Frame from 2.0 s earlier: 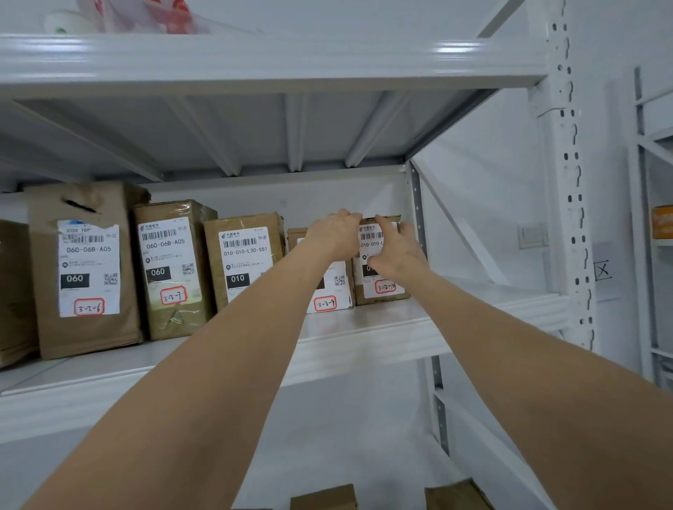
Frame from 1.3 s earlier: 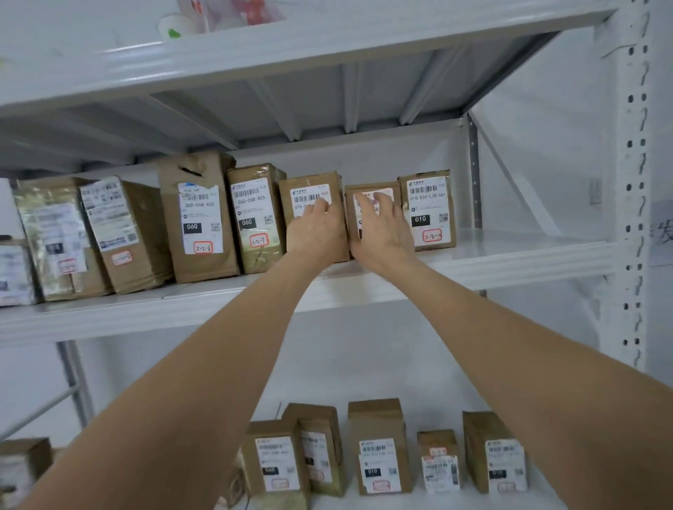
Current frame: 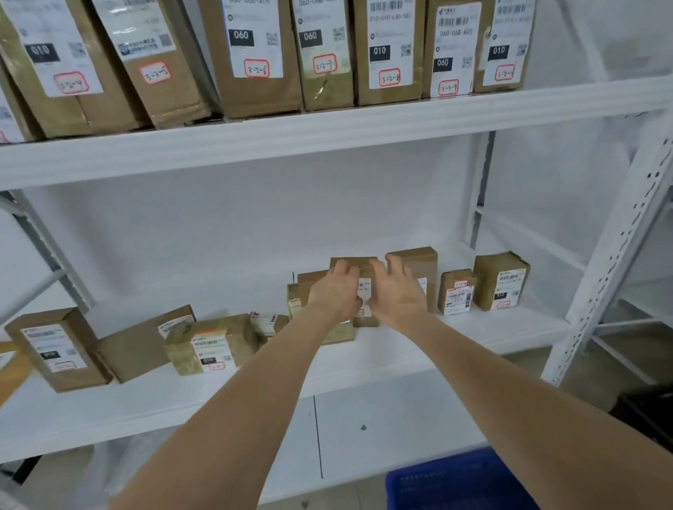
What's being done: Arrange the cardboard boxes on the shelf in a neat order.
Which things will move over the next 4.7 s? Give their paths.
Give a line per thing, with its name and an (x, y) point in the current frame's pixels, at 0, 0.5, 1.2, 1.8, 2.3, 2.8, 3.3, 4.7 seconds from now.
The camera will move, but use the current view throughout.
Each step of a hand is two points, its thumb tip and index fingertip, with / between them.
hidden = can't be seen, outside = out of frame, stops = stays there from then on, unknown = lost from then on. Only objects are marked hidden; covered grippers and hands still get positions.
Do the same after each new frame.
tall brown box with 010 label: (419, 276) (419, 276) (412, 286) (437, 285) (437, 285) (433, 285) (435, 281) (441, 283)
small brown box with barcode label: (457, 292) (457, 292) (457, 292) (474, 286) (479, 284) (472, 285) stops
medium brown box with 010 label: (355, 286) (355, 286) (355, 286) (355, 286) (355, 286) (355, 286) (355, 286) (393, 287)
brown box with 060 label: (307, 297) (307, 297) (307, 297) (307, 297) (307, 297) (307, 297) (307, 297) (349, 292)
left hand: (355, 295)/(352, 273) (419, 287)/(425, 260) (408, 270)/(406, 244) (438, 265)/(437, 246) (424, 266)/(424, 242) (428, 268)/(433, 244) (425, 264)/(427, 233) (352, 277)/(358, 257)
right hand: (372, 296)/(374, 255) (432, 292)/(434, 259) (457, 286)/(451, 254) (476, 279)/(463, 265) (474, 274)/(469, 243) (483, 285)/(471, 263) (457, 273)/(468, 236) (399, 269)/(386, 254)

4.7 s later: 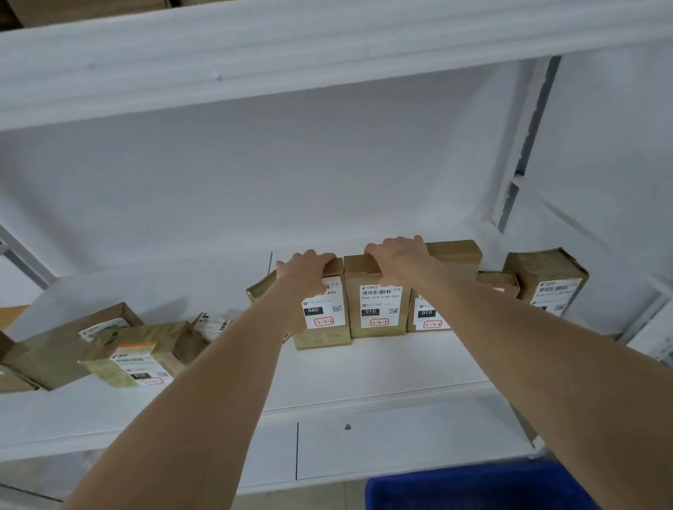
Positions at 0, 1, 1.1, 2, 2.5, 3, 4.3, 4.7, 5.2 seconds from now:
brown box with 060 label: (317, 301) (318, 306) (320, 304) (339, 298) stops
small yellow-green taped box: (263, 292) (268, 309) (263, 312) (268, 311) (276, 314) stops
tiny box with white label: (212, 327) (212, 327) (212, 327) (212, 327) (212, 331) (201, 341) (186, 336) stops
taped box with orange-striped label: (144, 354) (144, 354) (144, 354) (171, 349) (153, 347) (159, 343) (141, 340) stops
upright flat brown box with 010 label: (13, 368) (13, 368) (13, 368) (13, 368) (13, 368) (13, 368) (65, 340) (56, 343) (26, 350)
left hand: (319, 284)/(331, 254) (246, 301)/(260, 284) (240, 302)/(257, 288) (164, 364)/(183, 322) (150, 355)/(167, 315) (141, 354)/(160, 298) outside outside outside
right hand: (384, 277)/(370, 252) (302, 290)/(298, 264) (305, 289)/(300, 265) (244, 336)/(239, 299) (221, 338)/(211, 308) (165, 349)/(175, 291) outside outside outside

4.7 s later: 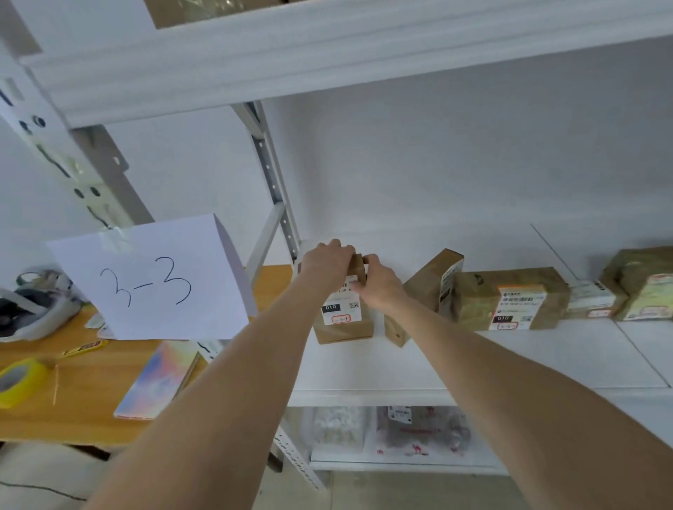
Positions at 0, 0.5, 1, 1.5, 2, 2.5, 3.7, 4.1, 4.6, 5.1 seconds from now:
tiny box with white label: (593, 299) (593, 299) (593, 299) (593, 299) (593, 299) (593, 299) (593, 299) (593, 299) (587, 297) (582, 290)
taped box with orange-striped label: (511, 300) (511, 300) (511, 300) (511, 300) (511, 300) (511, 300) (510, 298) (498, 291) stops
long flat brown box: (425, 295) (425, 295) (420, 296) (399, 305) (405, 302) (403, 304) (396, 295) (391, 296) (383, 297) (383, 297)
upright flat brown box with 010 label: (341, 300) (325, 303) (317, 304) (315, 305) (319, 301) (317, 299) (311, 285) stops
left hand: (335, 268)/(347, 250) (334, 279)/(348, 248) (322, 273)/(331, 266) (323, 278)/(331, 265) (327, 270)/(341, 256) (323, 270)/(330, 255) (421, 310)/(424, 271) (423, 312)/(421, 278) (498, 309)/(508, 269) (505, 307)/(507, 277)
right hand: (354, 280)/(363, 263) (383, 280)/(382, 249) (409, 303)/(383, 286) (394, 316)/(375, 287) (398, 316)/(381, 280) (401, 314)/(393, 273) (478, 306)/(491, 266) (473, 299)/(478, 261) (560, 321)/(582, 280) (558, 316)/(568, 275)

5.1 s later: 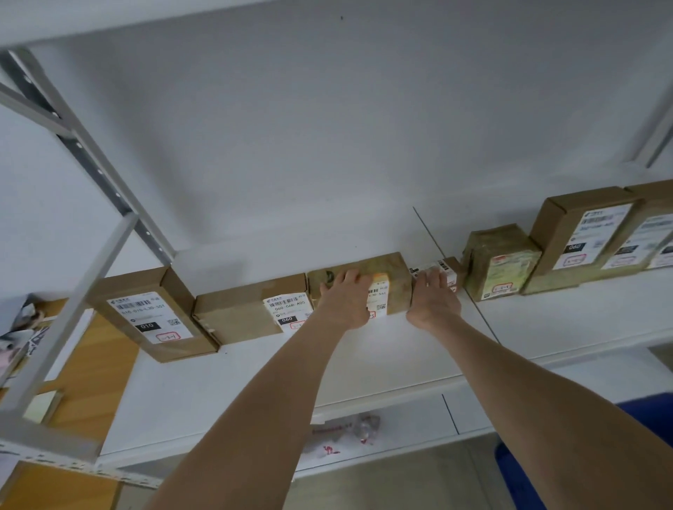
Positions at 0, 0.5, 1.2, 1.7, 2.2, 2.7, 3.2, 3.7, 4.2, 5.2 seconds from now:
tall brown box with 010 label: (657, 231) (657, 231) (657, 231) (657, 231) (657, 231) (657, 231) (657, 231) (656, 218) (669, 203) (664, 206)
medium brown box with 010 label: (637, 231) (637, 231) (637, 231) (637, 231) (621, 232) (616, 226) (649, 220) (622, 222) stops
brown box with 060 label: (579, 238) (579, 238) (579, 238) (579, 238) (564, 232) (564, 232) (551, 224) stops
small yellow-green taped box: (502, 262) (499, 261) (485, 260) stops
tiny box with white label: (436, 279) (450, 276) (436, 278) (429, 282) stops
taped box with orange-striped label: (360, 289) (343, 293) stops
left hand: (363, 310)/(367, 276) (441, 290)/(446, 265) (453, 295)/(446, 267) (581, 210)/(577, 159) (570, 216)/(580, 181) (566, 209)/(589, 175) (643, 191)/(661, 142) (634, 197)/(654, 162) outside outside
right hand: (419, 308)/(427, 264) (487, 266)/(495, 239) (491, 284)/(501, 227) (604, 209)/(621, 156) (645, 213)/(634, 171) (643, 217)/(634, 173) outside outside outside outside

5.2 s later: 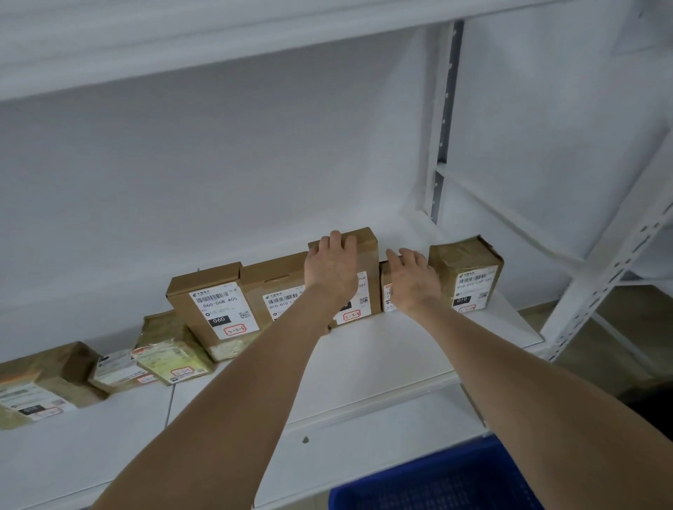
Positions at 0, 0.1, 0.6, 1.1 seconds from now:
worn taped brown box: (467, 274) (467, 274) (444, 268) (444, 268)
left hand: (345, 268)/(347, 237) (359, 262)/(365, 232) (402, 297)/(399, 255) (401, 301)/(403, 262)
right hand: (394, 283)/(392, 246) (400, 278)/(404, 236) (449, 277)/(444, 240) (437, 281)/(445, 241)

